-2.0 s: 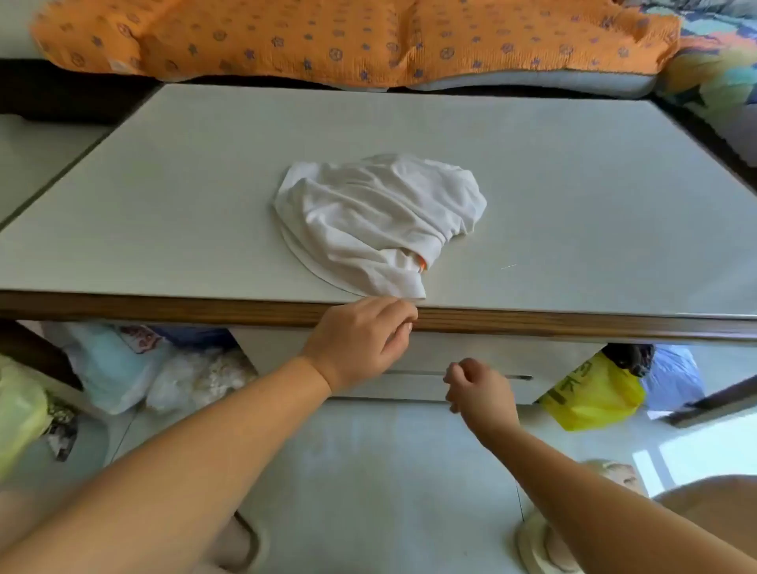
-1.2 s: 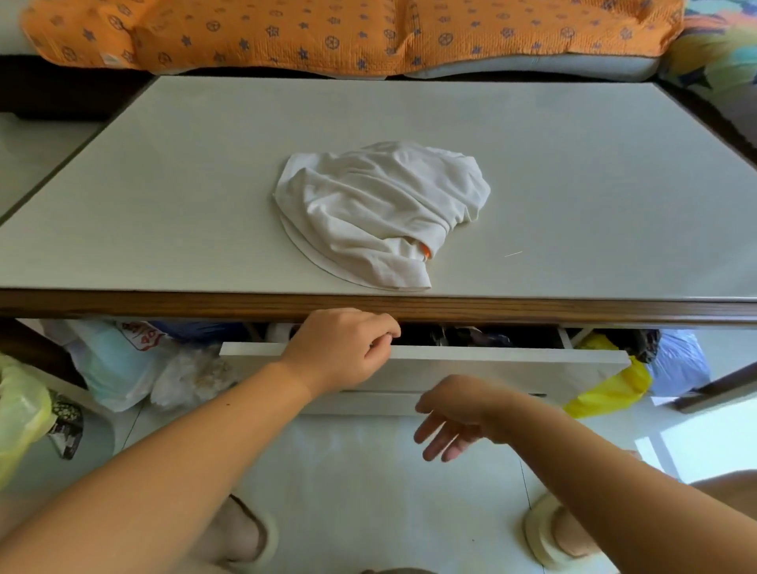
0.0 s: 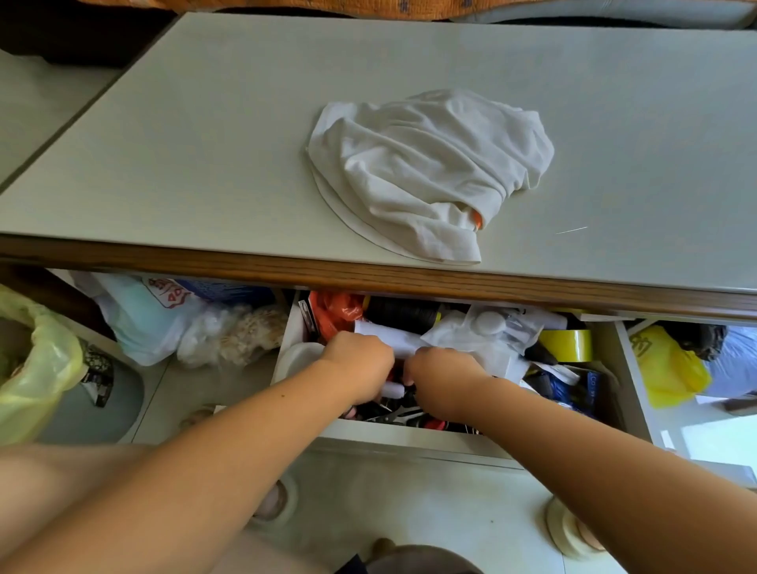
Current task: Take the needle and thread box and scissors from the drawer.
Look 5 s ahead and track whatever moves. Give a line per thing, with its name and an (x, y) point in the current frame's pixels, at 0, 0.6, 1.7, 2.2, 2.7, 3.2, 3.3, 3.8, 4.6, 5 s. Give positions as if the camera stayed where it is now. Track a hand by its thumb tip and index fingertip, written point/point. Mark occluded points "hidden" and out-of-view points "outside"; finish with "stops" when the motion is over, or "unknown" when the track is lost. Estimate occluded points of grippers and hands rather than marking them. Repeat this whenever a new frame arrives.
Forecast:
white thread spool: (392, 389) (393, 304) (452, 180) (479, 183) (480, 182) (509, 134) (503, 131) (470, 162) (416, 149) (364, 149)
black-handled scissors: hidden (434, 393) (470, 139) stops
left hand: (385, 380)/(365, 382) (395, 317)/(401, 309) (451, 188)/(457, 180) (473, 181)/(491, 158) (497, 182)/(499, 164) (543, 165)/(544, 97) (532, 156)/(529, 105) (490, 143)/(482, 132) (460, 121)/(445, 123) (396, 96)/(384, 104)
right hand: (426, 386)/(412, 379) (445, 402)/(431, 374) (452, 168)/(441, 186) (497, 178)/(488, 193) (512, 175)/(492, 192) (526, 151)/(513, 164) (523, 149)/(510, 158) (533, 139)/(533, 140) (605, 132)/(617, 124) (670, 140)/(670, 133)

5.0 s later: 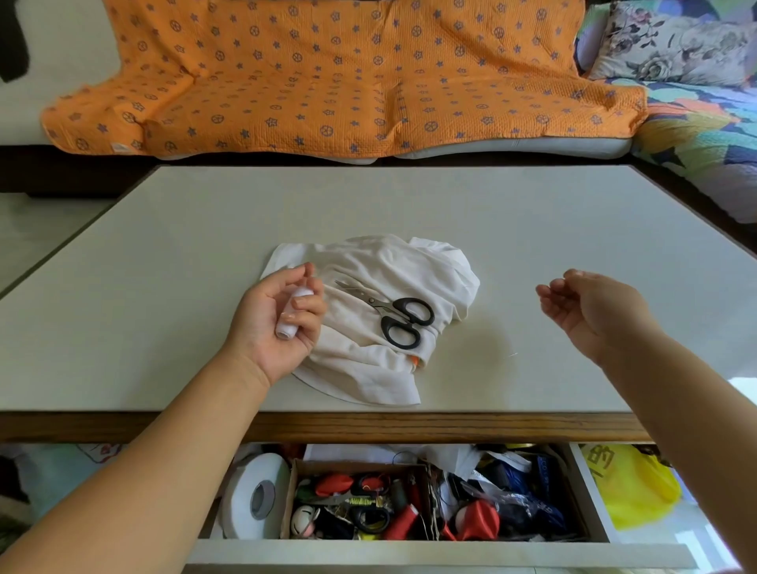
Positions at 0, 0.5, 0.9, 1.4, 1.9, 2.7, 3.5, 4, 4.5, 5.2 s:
white thread spool: (293, 312) (300, 304) (367, 313) (313, 284) (304, 279) (367, 299) (321, 277) (306, 288) (363, 304) (321, 322)
length of white thread: hidden hidden hidden hidden (512, 325) hidden (523, 327) (526, 325) (533, 325) (523, 324)
left hand: (316, 273)/(313, 268) (328, 275)/(326, 267) (399, 280)/(406, 270) (340, 253)/(331, 255) (320, 254)/(316, 248) (398, 275)/(406, 266) (344, 249)/(338, 247) (329, 262)/(325, 258) (387, 281)/(389, 282) (344, 301)/(349, 308)
right hand: (567, 278)/(563, 276) (549, 295)/(545, 298) (417, 330)/(391, 292) (483, 295)/(470, 311) (529, 286)/(513, 302) (427, 329)/(401, 283) (548, 283)/(529, 295) (570, 293)/(563, 286) (399, 331)/(390, 332) (389, 327)/(419, 329)

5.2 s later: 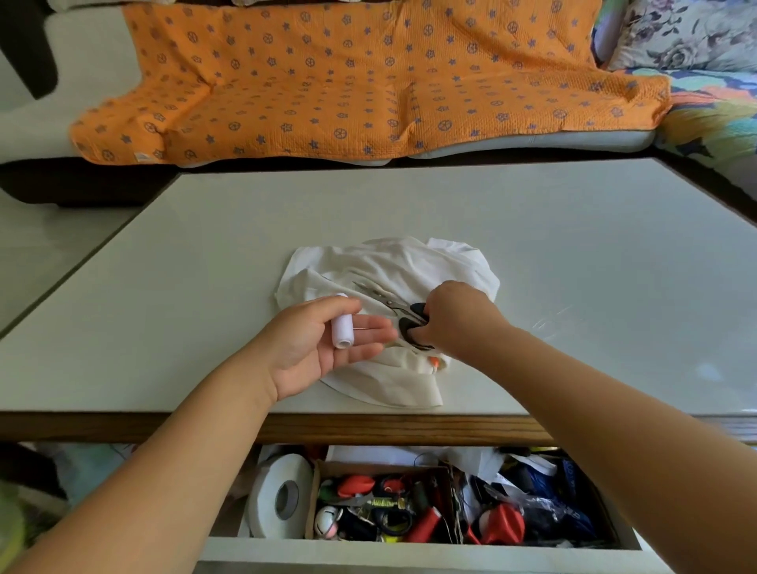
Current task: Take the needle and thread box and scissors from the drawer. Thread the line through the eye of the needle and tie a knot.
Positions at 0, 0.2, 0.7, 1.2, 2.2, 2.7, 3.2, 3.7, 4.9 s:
white thread spool: (342, 324) (341, 323) (339, 306) (349, 305) (344, 325) (339, 330) (377, 440) (398, 479) hidden
black-handled scissors: (402, 312) (430, 285) (420, 364) (418, 348) (419, 266) (410, 275) stops
length of white thread: (546, 324) (544, 324) (538, 325) (539, 324) (543, 331) (545, 335) (544, 344) (527, 339) (529, 338)
left hand: (363, 303)/(369, 310) (358, 298)/(365, 305) (352, 282)/(356, 287) (359, 283)/(359, 298) (358, 300)/(347, 309) (356, 305)/(355, 313) (391, 461)/(403, 459) (400, 498)/(402, 490) (418, 553)/(424, 488)
right hand: (408, 328)/(439, 330) (426, 288)/(455, 299) (429, 375)/(426, 408) (421, 360)/(414, 393) (434, 283)/(444, 289) (380, 351)/(371, 341) (435, 398)/(439, 407) (444, 414)/(451, 425) (530, 302)/(523, 311)

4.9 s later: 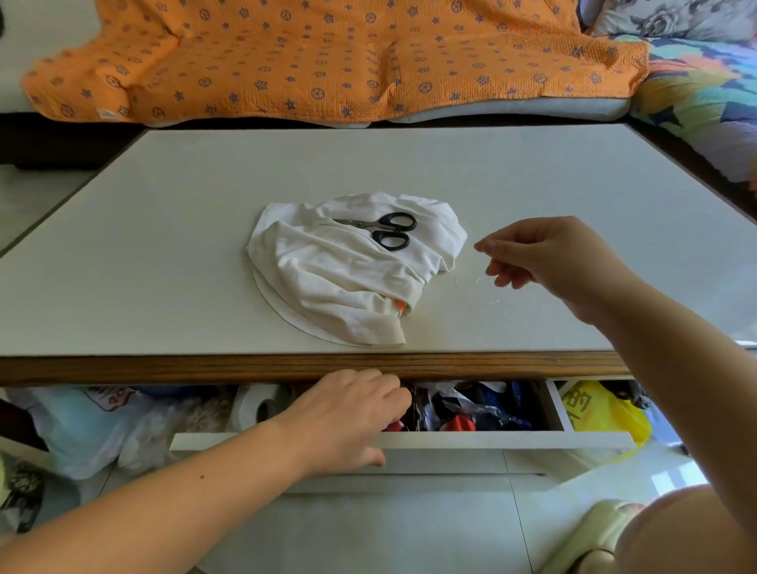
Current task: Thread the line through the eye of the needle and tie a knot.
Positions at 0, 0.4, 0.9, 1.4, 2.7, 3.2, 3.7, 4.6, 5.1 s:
white table drawer: (405, 433) (404, 413) (423, 396) stops
sewing needle: (483, 308) (483, 308) (483, 308) hidden (476, 322) (468, 325) (471, 360) (466, 352) (475, 292)
length of white thread: (485, 282) (485, 283) (501, 283) (518, 275) (504, 279) (493, 280) (501, 276) stops
left hand: (380, 473)/(385, 416) (375, 435)/(380, 376) (440, 363)/(431, 343) (477, 283)/(489, 272) (461, 312)/(475, 321) (461, 311)/(472, 310) (461, 349)/(460, 329) (459, 341)/(456, 335) (476, 297)/(475, 285)
right hand: (485, 245)/(479, 253) (486, 250)/(481, 258) (517, 247)/(508, 255) (542, 244)/(533, 250) (530, 281)/(528, 291) (478, 313)/(470, 316) (470, 326)/(467, 333) (482, 340)/(481, 350) (497, 297)/(489, 306)

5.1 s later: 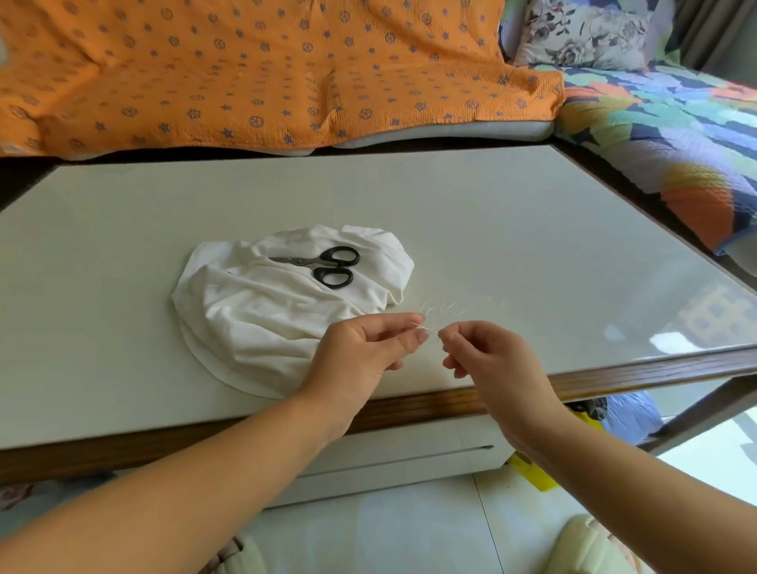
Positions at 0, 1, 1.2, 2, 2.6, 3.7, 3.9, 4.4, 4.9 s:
sewing needle: (423, 328) (398, 314) (403, 315) (391, 297) (381, 239) (374, 191) (374, 190) (379, 189) (383, 193)
length of white thread: (452, 309) (417, 286) (413, 284) (399, 281) (431, 286) (420, 263) stops
left hand: (424, 334)/(422, 320) (406, 304)/(407, 310) (404, 303)/(406, 308) (396, 288)/(398, 294) (377, 229)/(380, 238) (375, 193)/(391, 193) (374, 194)/(388, 195) (378, 195)/(394, 196) (381, 199)/(395, 202)
right hand: (446, 331)/(439, 341) (419, 289)/(417, 292) (414, 287)/(412, 291) (394, 293)/(388, 294) (400, 216)/(398, 226) (389, 191)/(386, 196) (386, 190)/(382, 192) (389, 195)/(385, 198) (391, 196)/(387, 200)

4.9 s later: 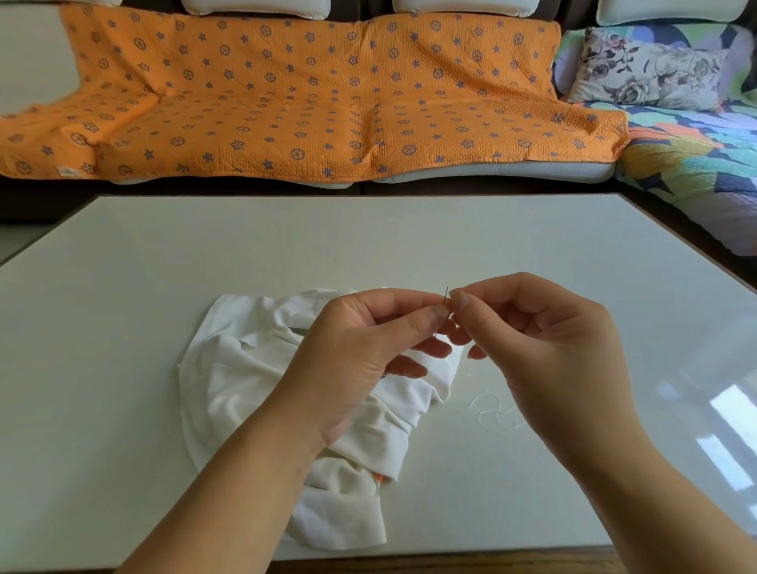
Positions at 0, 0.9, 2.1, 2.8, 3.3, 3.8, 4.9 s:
left hand: (444, 309)/(461, 308) (444, 311)/(457, 306) (446, 311)/(460, 312) (440, 313)/(454, 312) stops
right hand: (457, 302)/(452, 312) (461, 302)/(454, 312) (456, 304)/(452, 315) (452, 301)/(443, 300) (459, 297)/(445, 304) (455, 300)/(450, 312) (457, 304)/(451, 315)

